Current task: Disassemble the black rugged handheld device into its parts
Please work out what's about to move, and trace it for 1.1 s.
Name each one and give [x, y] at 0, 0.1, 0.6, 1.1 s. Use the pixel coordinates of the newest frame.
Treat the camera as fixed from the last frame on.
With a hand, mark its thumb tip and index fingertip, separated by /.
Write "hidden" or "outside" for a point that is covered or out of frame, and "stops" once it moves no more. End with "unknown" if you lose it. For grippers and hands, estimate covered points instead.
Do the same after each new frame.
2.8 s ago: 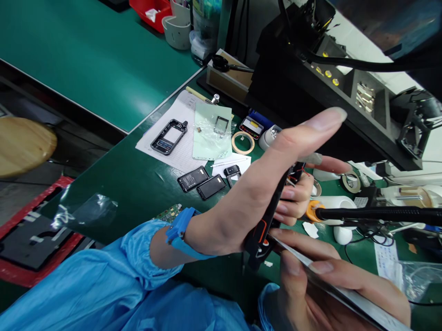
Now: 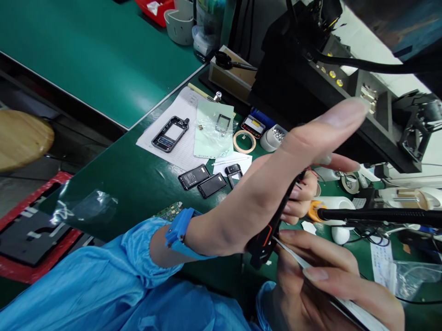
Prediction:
metal tweezers: [330, 291] [332, 293] [338, 297] [358, 288]
left hand: [333, 112]/[358, 177] [347, 129]/[359, 179] [338, 134]/[368, 181] unknown

